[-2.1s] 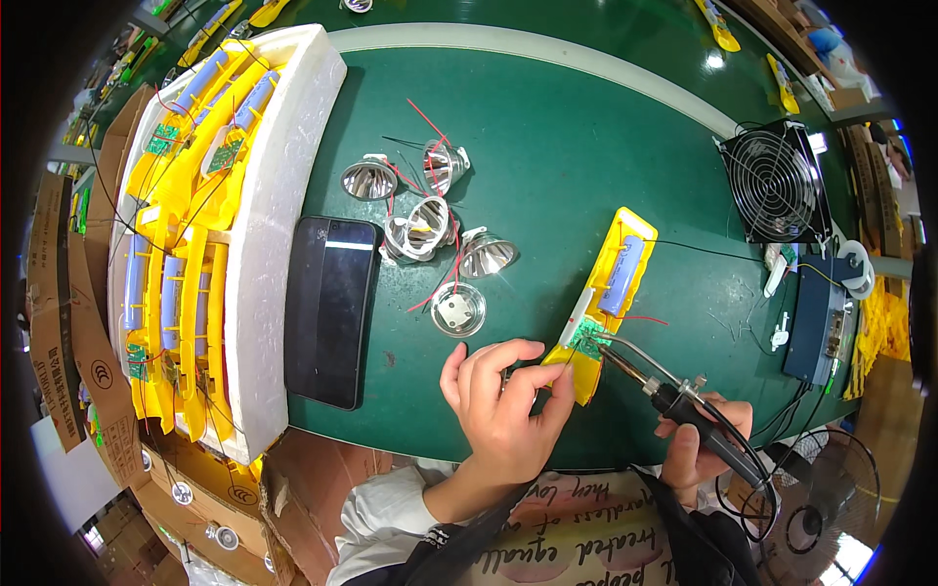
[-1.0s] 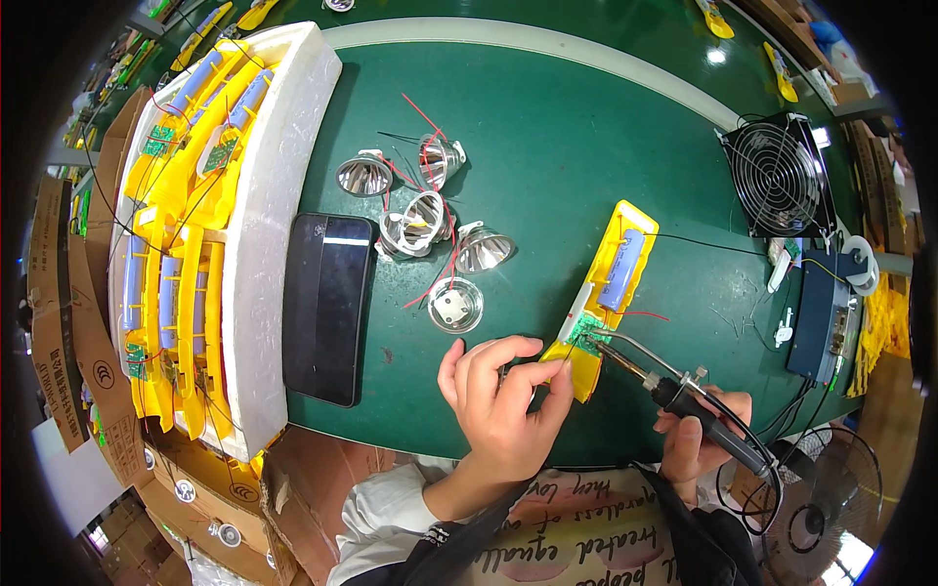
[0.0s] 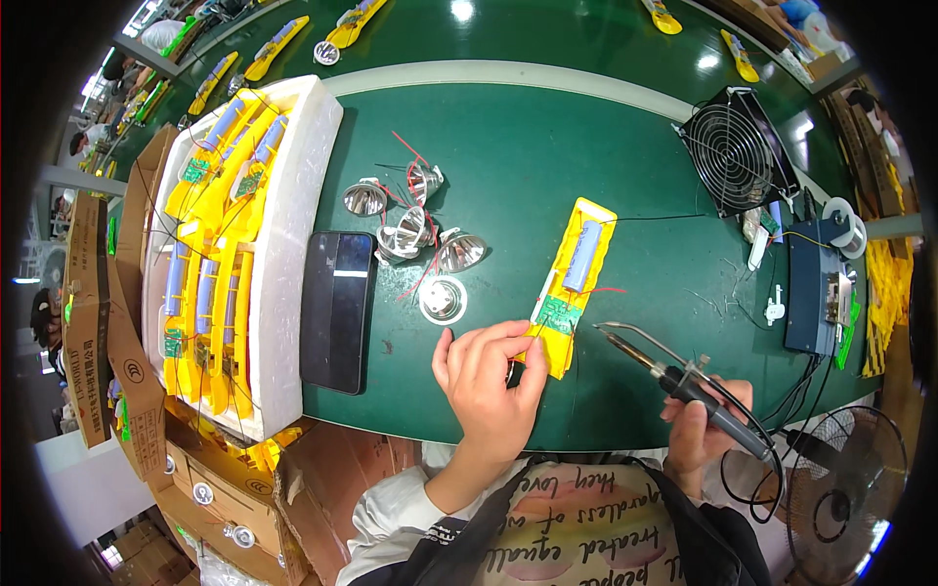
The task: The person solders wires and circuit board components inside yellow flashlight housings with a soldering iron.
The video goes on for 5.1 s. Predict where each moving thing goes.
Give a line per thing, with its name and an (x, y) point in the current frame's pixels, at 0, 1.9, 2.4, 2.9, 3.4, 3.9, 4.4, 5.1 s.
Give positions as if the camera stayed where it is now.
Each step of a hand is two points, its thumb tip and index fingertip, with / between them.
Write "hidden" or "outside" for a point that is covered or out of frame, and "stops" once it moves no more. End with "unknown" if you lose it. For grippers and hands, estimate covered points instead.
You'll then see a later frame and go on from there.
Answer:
soldering iron: (689, 391) (655, 377) (656, 375) (657, 376) (689, 395) (720, 380) (719, 373) (721, 388)
yellow flashlight housing: (570, 286) (572, 286) (571, 285) (571, 285) (571, 284) (564, 293) (569, 310) (571, 310)
silver reflector cup with wires: (513, 372) (513, 375) hidden hidden hidden hidden hidden (476, 367)
right hand: (691, 399)/(709, 384) (634, 387)/(669, 371) (638, 386)/(670, 371) (640, 386)/(671, 371) (685, 410)/(712, 389) (724, 383)/(736, 378) (726, 378)/(736, 373) (732, 399)/(742, 388)

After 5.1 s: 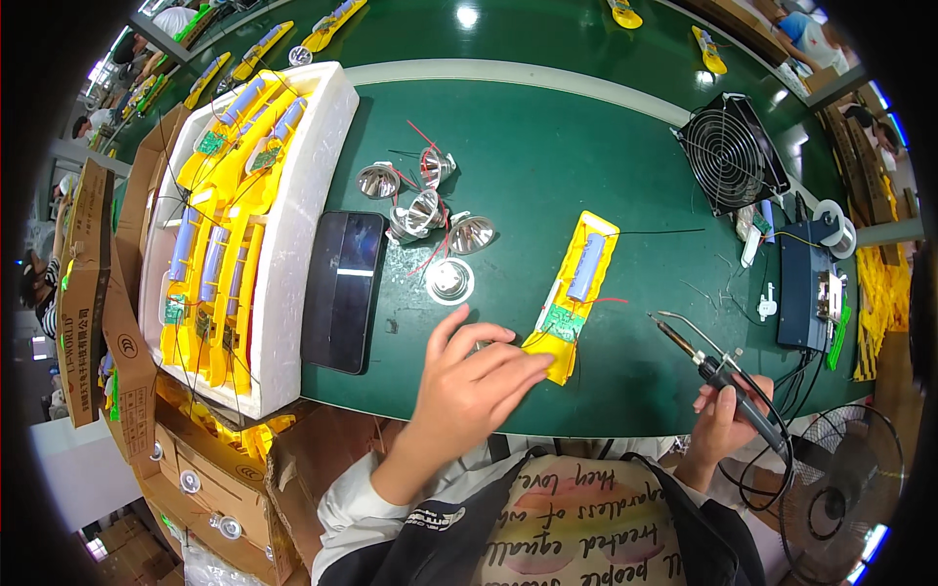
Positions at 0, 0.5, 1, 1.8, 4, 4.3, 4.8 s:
soldering iron: (718, 375) (675, 392) (671, 383) (669, 383) (677, 377) (682, 380) (715, 385)
left hand: (532, 375)/(534, 366) (547, 359)/(543, 349) (550, 357)/(548, 346) (541, 360)/(546, 351) (541, 362)/(544, 353) (542, 360)/(544, 349) (546, 353)/(528, 323)
right hand: (730, 384)/(738, 375) (681, 407)/(701, 389) (678, 393)/(698, 377) (677, 392)/(696, 376) (683, 386)/(705, 368) (693, 387)/(709, 370) (725, 388)/(733, 382)

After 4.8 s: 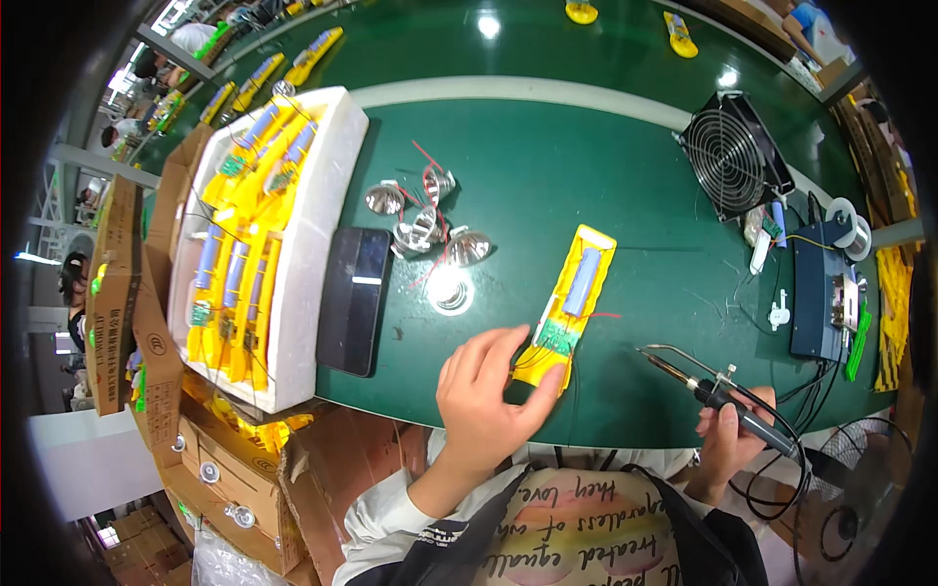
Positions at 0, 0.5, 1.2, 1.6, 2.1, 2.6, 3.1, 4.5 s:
soldering iron: (718, 398) (748, 369) (762, 362) (766, 359) (772, 376) (764, 384) (756, 386) (730, 400)
yellow flashlight housing: (572, 305) (520, 72) (457, 27) stops
yellow flashlight housing: (582, 9) (582, 9) (561, 2) (592, 84) (590, 302) (590, 302) (590, 302) (600, 305)
silver reflector cup with wires: (467, 246) (467, 246) (467, 246) (467, 246) (467, 246) (467, 246) (467, 246) (511, 351)
left hand: (543, 362)/(524, 332) (525, 90)/(489, 76) (583, 18)/(555, 16) (592, 124)/(565, 124) (432, 313)/(409, 296) (422, 276)/(416, 273) (422, 307)/(414, 293) (550, 359)/(547, 351)
right hand: (727, 402)/(737, 395) (755, 378)/(759, 372) (767, 367)/(763, 366) (774, 374)/(773, 364) (783, 388)/(784, 383) (775, 395)/(777, 387) (765, 392)/(769, 385) (746, 409)/(753, 401)

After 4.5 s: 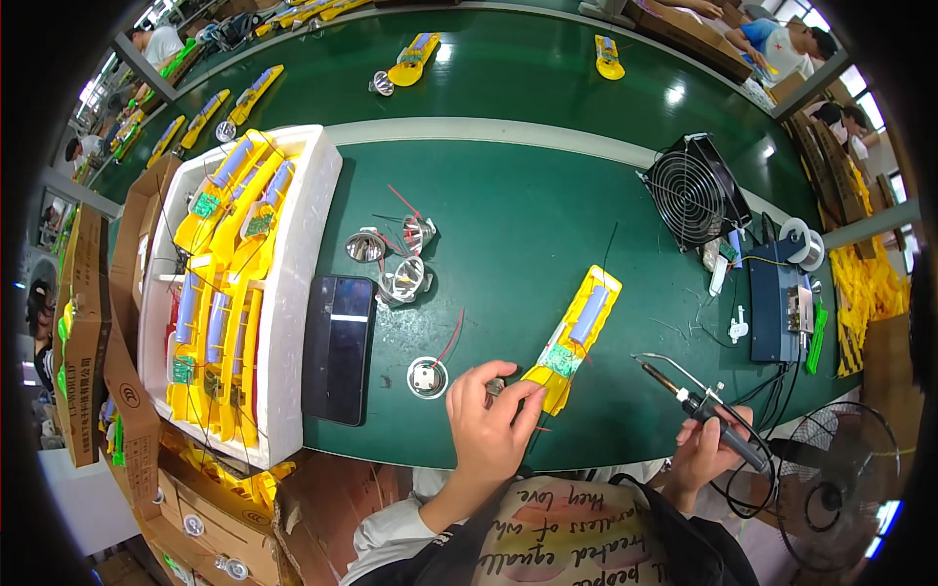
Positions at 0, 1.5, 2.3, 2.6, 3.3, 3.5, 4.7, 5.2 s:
soldering iron: (701, 410) (642, 414) (667, 421) (701, 399) (705, 393) (699, 413) (656, 421) (653, 421)
silver reflector cup with wires: (495, 390) (499, 390) hidden hidden (500, 400) (499, 394) (513, 406) (502, 401)
left hand: (532, 394)/(529, 387) (540, 387)/(535, 381) (538, 384)/(534, 380) (536, 386)/(533, 386) (526, 431)/(534, 428) (538, 412)/(537, 406) (548, 404)/(547, 401) (547, 403)/(547, 401)
right hand: (716, 416)/(722, 408) (644, 421)/(662, 411) (673, 429)/(686, 418) (710, 404)/(715, 398) (713, 398)/(718, 391) (709, 417)/(716, 410) (665, 424)/(675, 413) (659, 426)/(674, 417)

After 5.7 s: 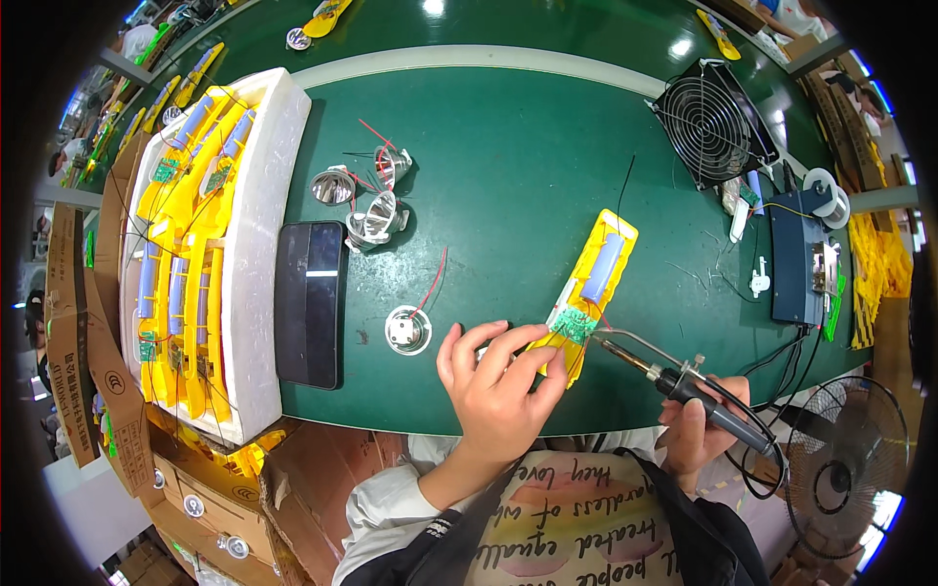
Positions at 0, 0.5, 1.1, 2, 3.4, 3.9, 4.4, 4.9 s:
soldering iron: (683, 388) (725, 362) (736, 328) (757, 325) (727, 350) (680, 394) (647, 380) (645, 380)
yellow flashlight housing: (586, 296) (603, 281) outside (401, 4) stops
yellow flashlight housing: outside outside outside (579, 123) (561, 290) stops
silver reflector cup with wires: (491, 356) hidden hidden (354, 29) stops
silver reflector cup with wires: (407, 330) (407, 330) hidden hidden (473, 354) stops
left hand: (548, 358)/(547, 355) (587, 337)/(554, 281) (438, 17)/(414, 7) (539, 193)/(522, 188) (493, 329)/(487, 324) (514, 347)/(506, 344) (517, 354)/(512, 349) (523, 356)/(513, 350)
right hand: (689, 399)/(706, 385) (740, 371)/(741, 361) (745, 335)/(745, 329) (771, 330)/(766, 322) (732, 350)/(733, 345) (693, 399)/(700, 390) (646, 395)/(667, 380) (647, 391)/(665, 374)

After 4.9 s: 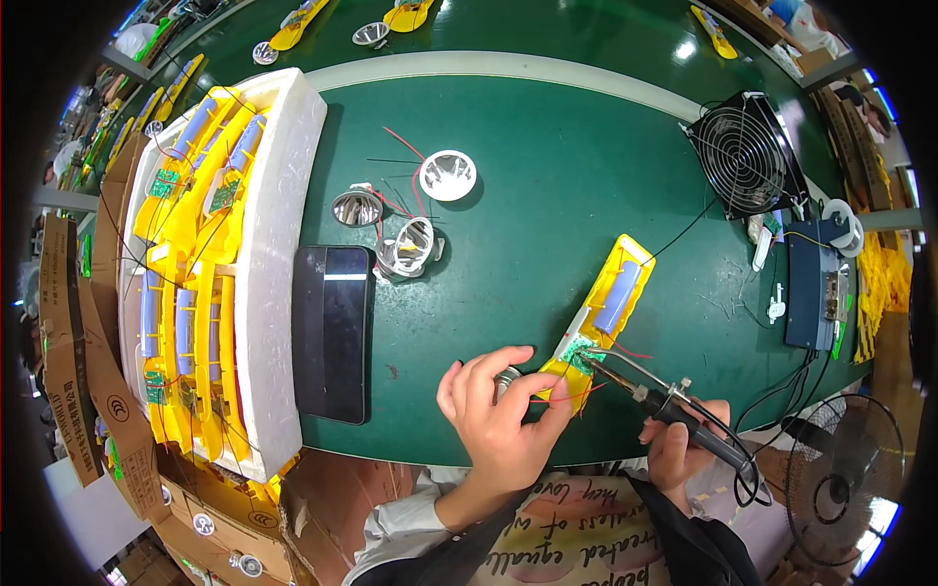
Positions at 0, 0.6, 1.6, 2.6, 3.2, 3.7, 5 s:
soldering iron: (671, 412) (670, 414) (667, 418) (669, 418) (667, 417) (667, 417) (722, 400)
right hand: (674, 424)/(689, 406) (674, 425)/(691, 405) (661, 435)/(685, 418) (665, 433)/(688, 417) (658, 438)/(688, 418) (658, 436)/(688, 416) (724, 404)/(734, 399)

